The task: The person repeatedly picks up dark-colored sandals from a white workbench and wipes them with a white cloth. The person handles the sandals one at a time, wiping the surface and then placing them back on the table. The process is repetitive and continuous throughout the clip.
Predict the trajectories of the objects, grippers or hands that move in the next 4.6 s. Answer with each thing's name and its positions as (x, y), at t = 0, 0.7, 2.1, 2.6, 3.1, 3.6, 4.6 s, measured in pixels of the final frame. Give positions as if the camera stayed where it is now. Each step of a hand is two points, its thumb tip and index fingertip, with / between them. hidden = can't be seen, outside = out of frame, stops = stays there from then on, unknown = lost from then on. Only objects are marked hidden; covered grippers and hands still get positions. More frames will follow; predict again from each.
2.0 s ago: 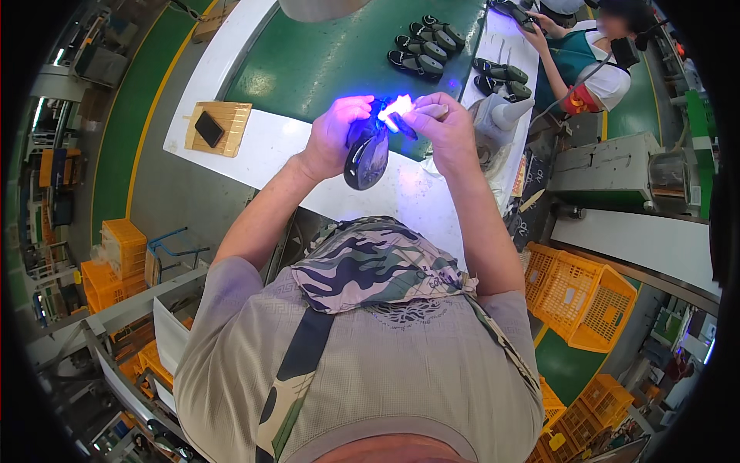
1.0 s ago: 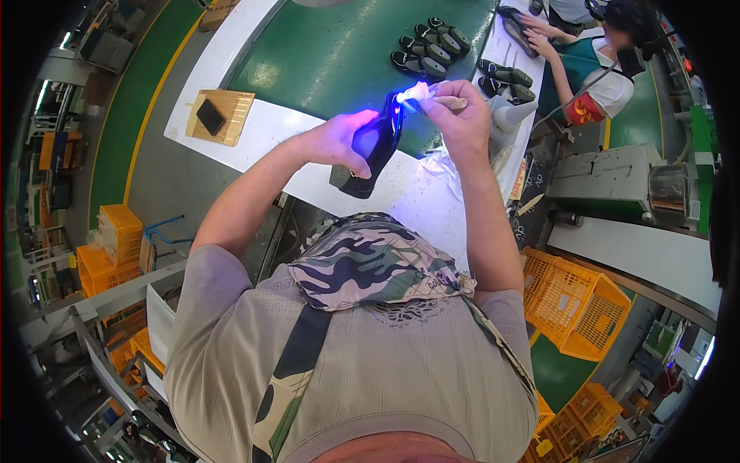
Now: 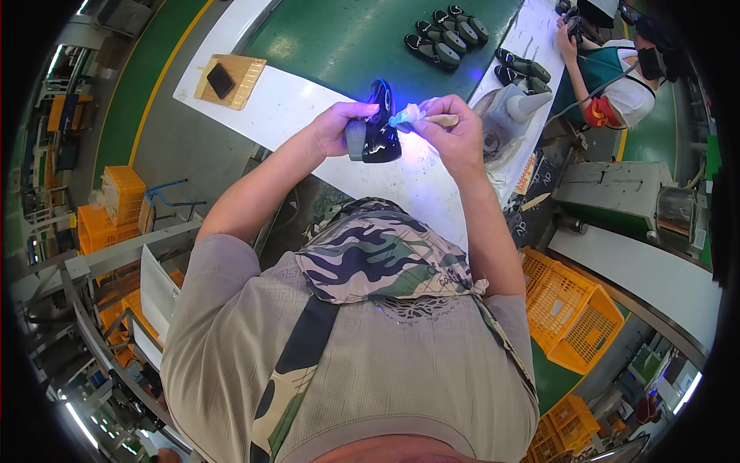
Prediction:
brush with white cloth: (420, 118) (419, 147) (317, 144) (468, 170) (504, 221) (502, 168) (393, 56)
black glossy sandal on last: (376, 127) (360, 153) (55, 322) hidden hidden hidden hidden
black glossy sandal on last: (432, 52) (432, 52) (432, 52) (432, 52) (429, 60) (434, 56) (303, 96)
left hand: (373, 106)/(389, 110) (340, 135)/(369, 136) (71, 318)/(64, 323) (352, 90)/(347, 99) (434, 57)/(421, 73) (403, 64)/(416, 62) (338, 96)/(333, 78)
right hand: (418, 123)/(427, 116) (424, 149)/(435, 143) (323, 145)/(326, 135) (467, 174)/(475, 175) (502, 218)/(507, 225) (497, 166)/(502, 170) (400, 58)/(408, 56)

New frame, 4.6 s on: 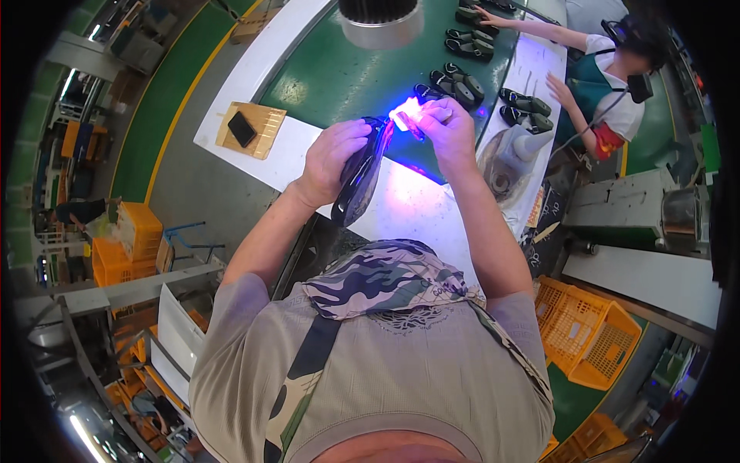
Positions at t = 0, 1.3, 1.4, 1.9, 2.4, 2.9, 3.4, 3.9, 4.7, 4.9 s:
brush with white cloth: (413, 113) (450, 118) (445, 117) (426, 126) (425, 156) (445, 183) (444, 201) (410, 183) (280, 236) (300, 225)
black glossy sandal on last: (360, 171) (402, 156) (397, 161) (390, 166) (392, 165) (408, 195) (411, 218) (326, 228) (187, 415) (230, 433)
left hand: (367, 154)/(363, 139) (390, 182)/(400, 152) (388, 187)/(397, 158) (389, 172)/(402, 148) (390, 149)/(401, 146) (399, 172)/(416, 180) (398, 204)/(421, 205) (320, 213)/(336, 206) (188, 400)/(193, 404) (226, 417)/(227, 420)
right hand: (418, 115)/(426, 112) (448, 123)/(458, 123) (445, 120)/(456, 121) (428, 133)/(438, 130) (425, 162)/(436, 158) (445, 187)/(457, 183) (447, 204)/(460, 201) (411, 189)/(421, 182) (286, 235)/(288, 226) (308, 221)/(311, 212)

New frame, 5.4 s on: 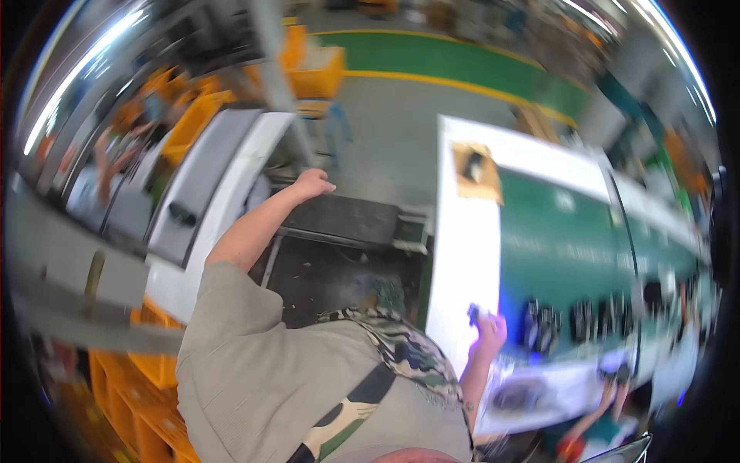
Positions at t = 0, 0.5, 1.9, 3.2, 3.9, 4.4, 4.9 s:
brush with white cloth: (479, 316) (494, 394) (569, 339) (565, 352) (547, 344) (533, 355) (524, 371)
black glossy sandal on last: (530, 324) (530, 324) (523, 308) (527, 329) (519, 322) (509, 325) (496, 340)
left hand: (329, 189)/(321, 181) (501, 311)/(489, 312) (533, 311)/(552, 304) (512, 327)/(532, 328) (530, 326)/(530, 331) (530, 320)/(523, 332) (516, 330)/(512, 344)
right hand: (480, 316)/(487, 313) (492, 391)/(492, 399) (564, 339)/(568, 345) (561, 352)/(562, 360) (544, 345)/(546, 352) (529, 357)/(532, 365) (520, 375)/(525, 382)

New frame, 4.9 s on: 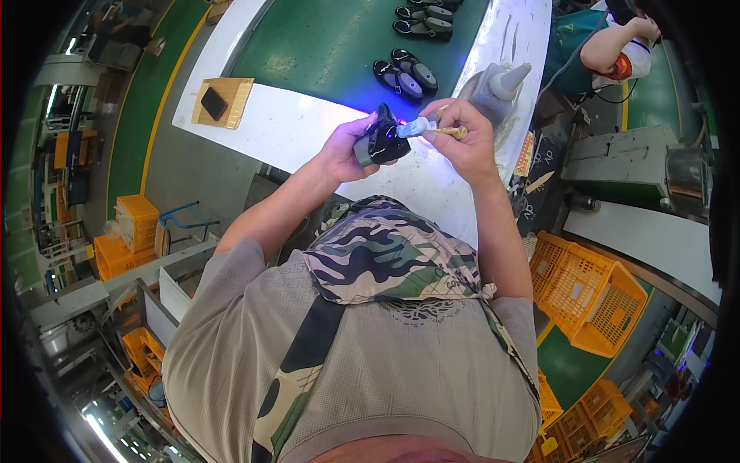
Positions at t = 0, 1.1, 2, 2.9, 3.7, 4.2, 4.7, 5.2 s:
brush with white cloth: (425, 128) (327, 133) (305, 146) (493, 173) (478, 135) (492, 133) (455, 53) (411, 46)
black glossy sandal on last: (383, 139) (213, 191) (199, 346) hidden hidden hidden hidden hidden
black glossy sandal on last: (397, 80) (397, 80) (397, 80) (392, 95) (391, 78) (358, 33) (348, 69) (340, 93)
left hand: (372, 113)/(394, 122) (200, 202)/(210, 177) (192, 341)/(190, 346) (411, 86)/(412, 99) (403, 84)/(405, 84) (353, 48)/(376, 32) (377, 86)/(380, 47) (364, 88)/(355, 56)
right hand: (428, 136)/(444, 131) (330, 139)/(339, 130) (307, 150)/(314, 143) (488, 173)/(499, 180) (476, 136)/(489, 140) (490, 130)/(502, 132) (451, 57)/(467, 58) (408, 50)/(423, 49)

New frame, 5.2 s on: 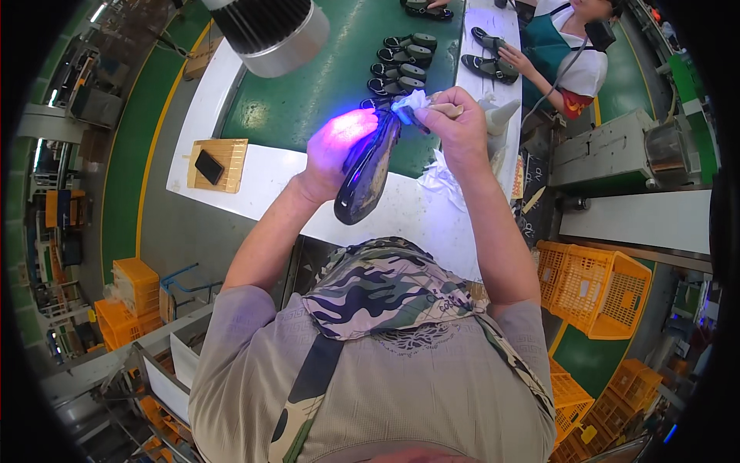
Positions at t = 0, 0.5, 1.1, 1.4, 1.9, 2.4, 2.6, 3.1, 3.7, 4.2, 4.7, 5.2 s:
brush with white cloth: (421, 108) (438, 120) (453, 109) (441, 114) (424, 135) (421, 155) (420, 158) (434, 154) (442, 165) (444, 165) (454, 151) (412, 165)
black glossy sandal on last: (368, 166) (399, 148) (408, 152) (394, 160) (382, 158) (391, 166) (407, 165) (416, 176) (415, 184) (421, 180) (396, 176) (294, 268)
left hand: (380, 153)/(374, 124) (398, 141)/(397, 113) (393, 190)/(408, 152) (394, 178)/(413, 151) (385, 137)/(400, 139) (387, 138)/(403, 153) (387, 141)/(406, 157) (391, 153)/(412, 170) (391, 168)/(416, 178) (379, 164)/(412, 170) (349, 165)/(391, 166) (297, 228)/(311, 209)
right hand: (419, 112)/(432, 109) (438, 128)/(452, 122) (453, 116)/(466, 114) (441, 120)/(455, 118) (424, 143)/(438, 139) (426, 164)/(439, 157) (421, 165)/(434, 159) (434, 165)/(445, 156) (445, 173)/(460, 165) (446, 172)/(461, 166) (456, 156)/(467, 157) (419, 162)/(418, 157)

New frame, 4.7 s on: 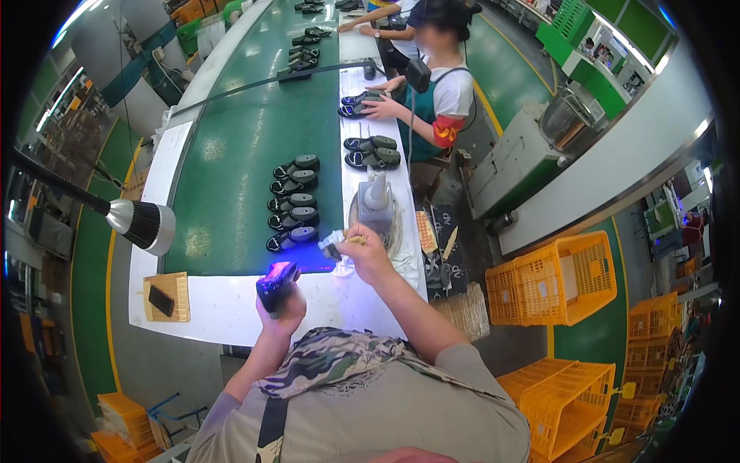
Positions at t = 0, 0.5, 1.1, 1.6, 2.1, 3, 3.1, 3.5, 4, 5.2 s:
brush with white cloth: (336, 243) (313, 266) (254, 321) (238, 346) (284, 303) (392, 286) (387, 274) (397, 265) (397, 251) (386, 244)
black glossy sandal on last: (277, 286) (251, 335) outside hidden hidden hidden hidden hidden hidden hidden
black glossy sandal on last: (291, 238) (291, 238) (291, 238) (291, 238) (291, 238) (294, 256) (294, 244) (293, 223) (276, 249) (286, 282)
left hand: (261, 282)/(297, 272) (235, 342)/(242, 325) unknown
right hand: (339, 247)/(349, 244) (317, 261)/(315, 257) (258, 311)/(255, 309) (236, 341)/(240, 337) (287, 299)/(292, 300) (399, 280)/(403, 282) (394, 271)/(398, 272) (397, 261)/(402, 261) (394, 253)/(400, 252) (388, 245)/(394, 244)

